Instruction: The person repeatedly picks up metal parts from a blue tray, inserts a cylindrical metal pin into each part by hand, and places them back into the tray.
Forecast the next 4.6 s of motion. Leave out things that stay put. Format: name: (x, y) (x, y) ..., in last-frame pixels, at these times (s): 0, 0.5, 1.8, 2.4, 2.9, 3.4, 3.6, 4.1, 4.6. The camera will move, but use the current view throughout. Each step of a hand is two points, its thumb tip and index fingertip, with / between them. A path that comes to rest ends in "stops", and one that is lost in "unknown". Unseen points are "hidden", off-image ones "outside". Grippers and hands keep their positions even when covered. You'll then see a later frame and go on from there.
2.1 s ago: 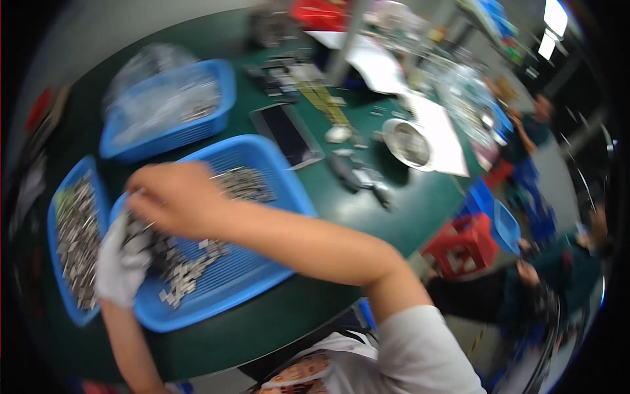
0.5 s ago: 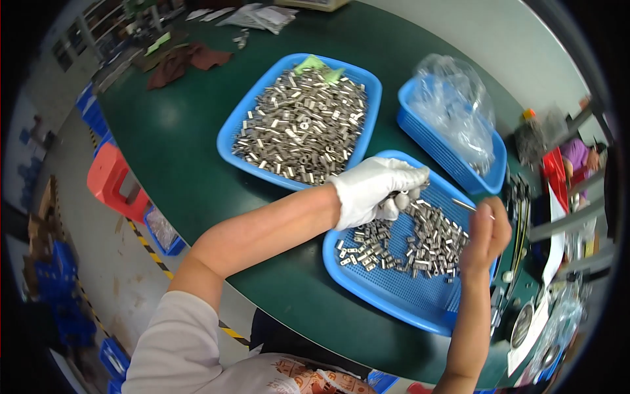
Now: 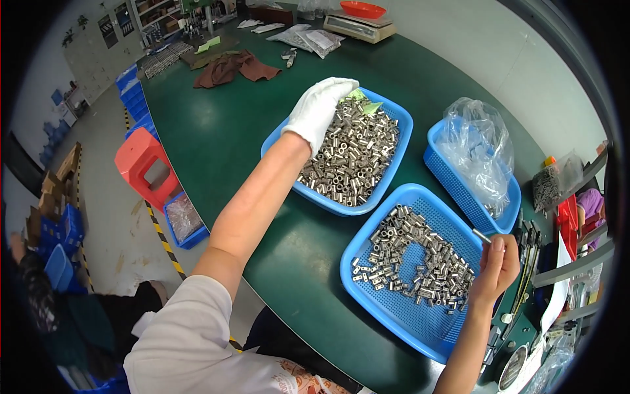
cylindrical metal pin: (482, 236) hidden (452, 231) (452, 230) hidden hidden hidden hidden (470, 206)
left hand: (346, 85)/(355, 85) (441, 197)/(443, 205) (446, 215)/(442, 224) (447, 215)/(442, 223) (454, 224)/(451, 228) (455, 233)/(457, 230) (461, 221)/(462, 221) (464, 200)/(457, 204) (432, 193)/(440, 197)
right hand: (496, 238)/(486, 246) (409, 257)/(412, 249) (462, 233)/(464, 226) (459, 233)/(460, 226) (467, 241)/(468, 237) (458, 228)/(467, 215) (462, 221)/(471, 207) (484, 225)/(480, 230) (474, 216)/(474, 208)

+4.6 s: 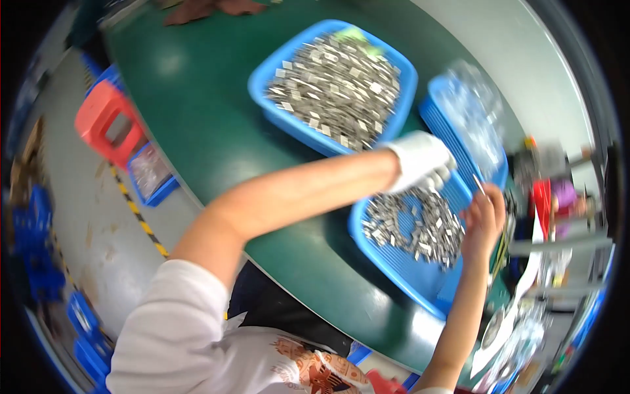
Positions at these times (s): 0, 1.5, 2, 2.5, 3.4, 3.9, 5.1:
cylindrical metal pin: (479, 186) (465, 204) hidden hidden (473, 212) (464, 207) (470, 207)
left hand: (448, 166)/(454, 171) (455, 186)/(449, 196) (449, 158)/(448, 169) (458, 198)/(448, 198) (460, 200)/(454, 204) (456, 198)/(451, 203) (461, 188)/(451, 197)
right hand: (482, 196)/(483, 188) (470, 210)/(470, 201) (434, 216)/(435, 209) (455, 210)/(462, 204) (480, 212)/(477, 203) (465, 208)/(462, 198) (473, 211)/(470, 200)

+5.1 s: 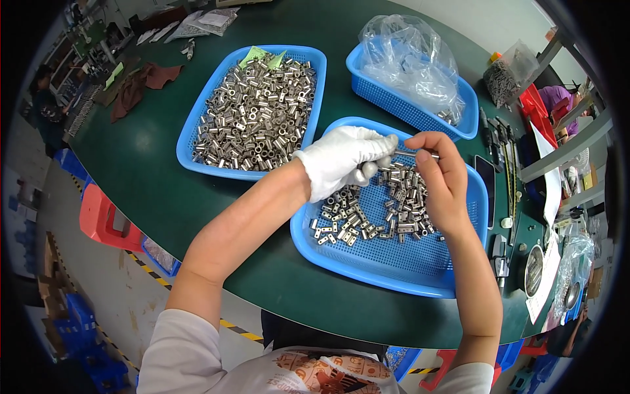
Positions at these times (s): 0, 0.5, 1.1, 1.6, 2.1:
cylindrical metal pin: (413, 154) (403, 155) (406, 156) (408, 137) hidden
left hand: (392, 139)/(388, 155) (389, 143)/(389, 154) (395, 147)/(391, 153) (268, 55)/(277, 54) (386, 127)/(388, 128)
right hand: (419, 156)/(410, 146) (404, 160)/(400, 155) (396, 160)/(402, 148) (414, 161)/(410, 157) (365, 201)/(370, 195)

